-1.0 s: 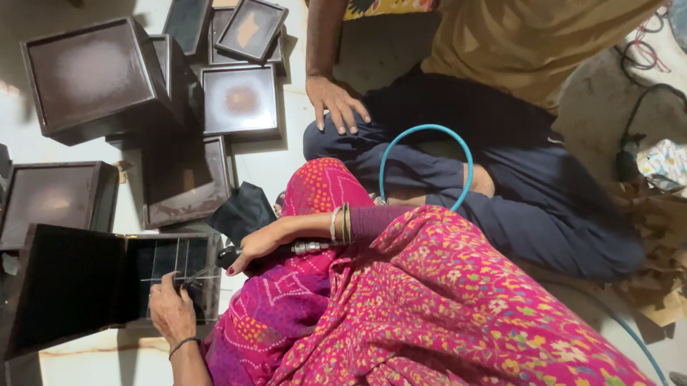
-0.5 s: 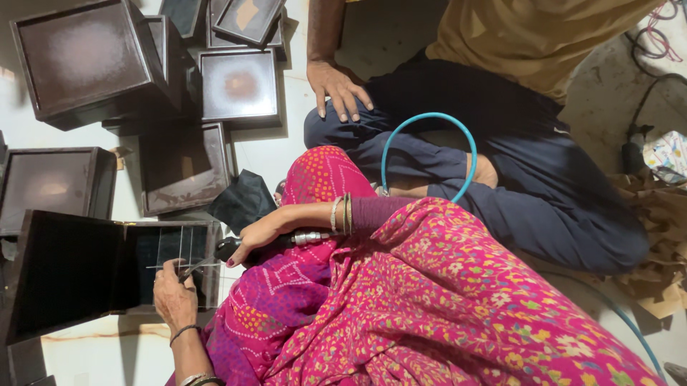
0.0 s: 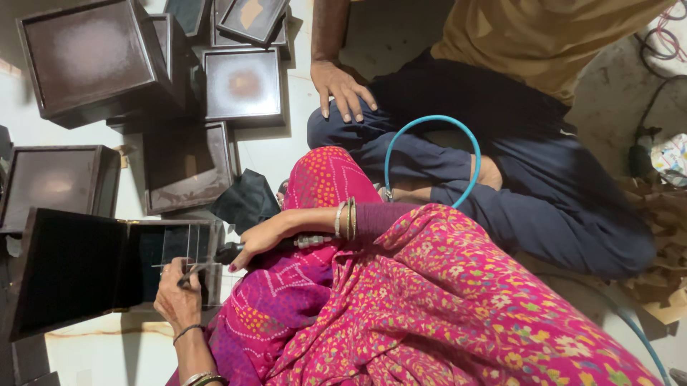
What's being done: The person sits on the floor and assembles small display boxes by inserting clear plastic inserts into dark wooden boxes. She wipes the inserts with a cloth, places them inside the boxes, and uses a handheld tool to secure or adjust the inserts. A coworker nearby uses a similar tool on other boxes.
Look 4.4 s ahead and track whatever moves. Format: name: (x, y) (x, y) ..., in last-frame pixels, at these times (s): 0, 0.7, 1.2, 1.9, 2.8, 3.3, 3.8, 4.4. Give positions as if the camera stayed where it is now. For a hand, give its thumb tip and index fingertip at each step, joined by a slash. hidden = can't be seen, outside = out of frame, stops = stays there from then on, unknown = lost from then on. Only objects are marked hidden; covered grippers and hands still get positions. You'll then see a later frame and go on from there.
clear plastic divider insert: (191, 263) (190, 264) (191, 264) (184, 257) (172, 258) (174, 262) (176, 260) (170, 271)
black air blow gun with blue hose: (228, 254) (231, 264) (233, 258) (237, 228) (255, 210) (253, 225) (242, 233) (232, 224)
left hand: (193, 267)/(187, 263) (194, 269)/(186, 264) (195, 268)/(185, 263) (193, 261)/(179, 254) (172, 266)/(169, 255) (187, 262)/(174, 257) (190, 264)/(179, 257) (167, 270)/(160, 265)
right hand: (234, 272)/(255, 269) (238, 285)/(257, 261) (242, 276)/(260, 261) (242, 245)/(268, 234) (257, 224)/(277, 214) (257, 241)/(272, 221) (245, 253)/(265, 231) (231, 240)/(254, 236)

